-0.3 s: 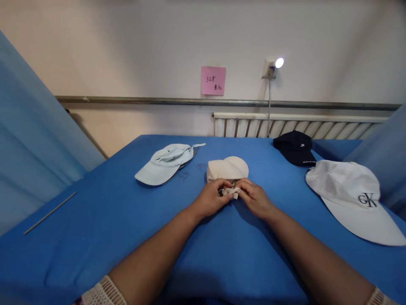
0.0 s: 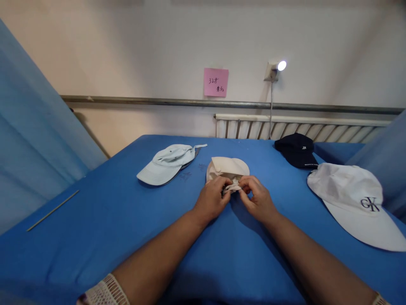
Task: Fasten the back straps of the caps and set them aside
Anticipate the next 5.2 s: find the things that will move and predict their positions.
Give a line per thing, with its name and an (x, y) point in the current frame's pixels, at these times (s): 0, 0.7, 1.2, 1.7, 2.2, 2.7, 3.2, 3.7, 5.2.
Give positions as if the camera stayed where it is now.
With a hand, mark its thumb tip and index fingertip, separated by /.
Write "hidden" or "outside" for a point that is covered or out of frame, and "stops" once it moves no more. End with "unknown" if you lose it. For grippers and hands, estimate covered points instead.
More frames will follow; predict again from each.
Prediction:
beige baseball cap: (228, 172) (228, 172) (228, 172) (230, 174) (230, 180) (232, 182) (236, 188) (236, 189) (230, 186)
left hand: (229, 192)/(232, 186) (229, 190)/(231, 184) (226, 193)/(230, 192) (226, 204)/(236, 204) (214, 181)/(213, 176) (219, 178)/(215, 182) (227, 187)/(230, 184) (226, 186)/(229, 184) (213, 183)/(212, 182)
right hand: (242, 191)/(238, 189) (237, 194)/(235, 190) (239, 193)/(240, 193) (247, 197)/(245, 196) (242, 193)/(239, 190) (240, 191)/(243, 196) (243, 185)/(241, 189) (241, 190)/(239, 193) (248, 184)/(250, 192)

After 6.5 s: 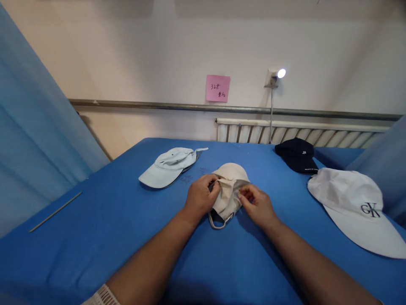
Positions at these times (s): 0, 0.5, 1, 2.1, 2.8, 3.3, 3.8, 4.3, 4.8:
beige baseball cap: (229, 190) (230, 186) (228, 187) (232, 195) (227, 187) (217, 194) (230, 184) (234, 177) (233, 175)
left hand: (217, 183)/(221, 180) (216, 185)/(219, 183) (216, 184)/(218, 183) (217, 182)/(218, 183) (209, 178)/(213, 178) (202, 173)/(200, 172) (196, 168)/(194, 162) (216, 184)/(215, 184) (207, 181)/(204, 179)
right hand: (238, 195)/(240, 194) (228, 207)/(231, 207) (234, 198)/(237, 190) (243, 210)/(242, 207) (257, 184)/(257, 180) (246, 183)/(245, 185) (259, 180)/(260, 180) (261, 184)/(261, 182) (262, 184)/(262, 182)

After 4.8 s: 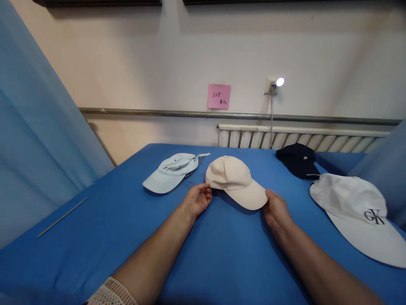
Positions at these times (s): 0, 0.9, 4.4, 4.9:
beige baseball cap: (235, 180) (253, 160) (266, 158) (266, 158)
pale blue baseball cap: (172, 171) (172, 171) (172, 171) (180, 167)
left hand: (210, 186)/(207, 184) (219, 189)/(220, 186) (156, 172)/(143, 166) (167, 171)/(161, 168)
right hand: (264, 189)/(265, 188) (271, 179)/(273, 175) (242, 199)/(239, 198) (242, 199)/(239, 198)

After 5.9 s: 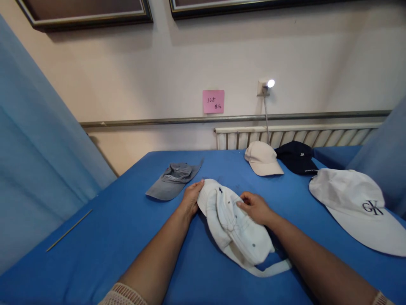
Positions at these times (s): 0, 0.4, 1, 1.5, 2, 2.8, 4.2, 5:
pale blue baseball cap: (233, 220) (241, 196) (231, 191) (232, 186) stops
left hand: (205, 181)/(206, 184) (222, 190)/(225, 189) (213, 186)/(218, 184) (213, 189)/(212, 184) (246, 218)/(247, 210) (238, 203)/(235, 199) (236, 211)/(239, 210) (236, 221)/(235, 220)
right hand: (238, 200)/(240, 202) (256, 181)/(255, 186) (242, 199)/(241, 191) (243, 194)/(246, 195) (245, 194)/(245, 195) (240, 206)/(237, 199) (243, 205)/(244, 203) (245, 210)/(245, 206)

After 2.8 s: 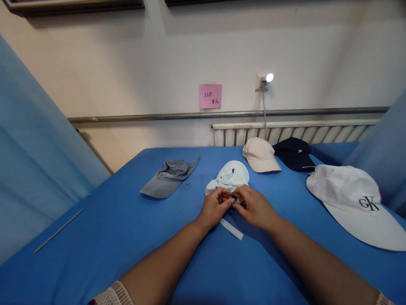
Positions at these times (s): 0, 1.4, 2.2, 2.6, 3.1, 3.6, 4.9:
left hand: (235, 200)/(232, 196) (233, 209)/(236, 208) (233, 219)/(232, 218) (232, 208)/(231, 209) (233, 208)/(232, 209) (234, 209)/(231, 213) (233, 209)/(233, 213)
right hand: (237, 204)/(234, 197) (241, 203)/(241, 201) (242, 207)/(242, 204) (242, 208)/(241, 205) (242, 209)/(242, 206) (242, 211)/(243, 207) (244, 212)/(242, 209)

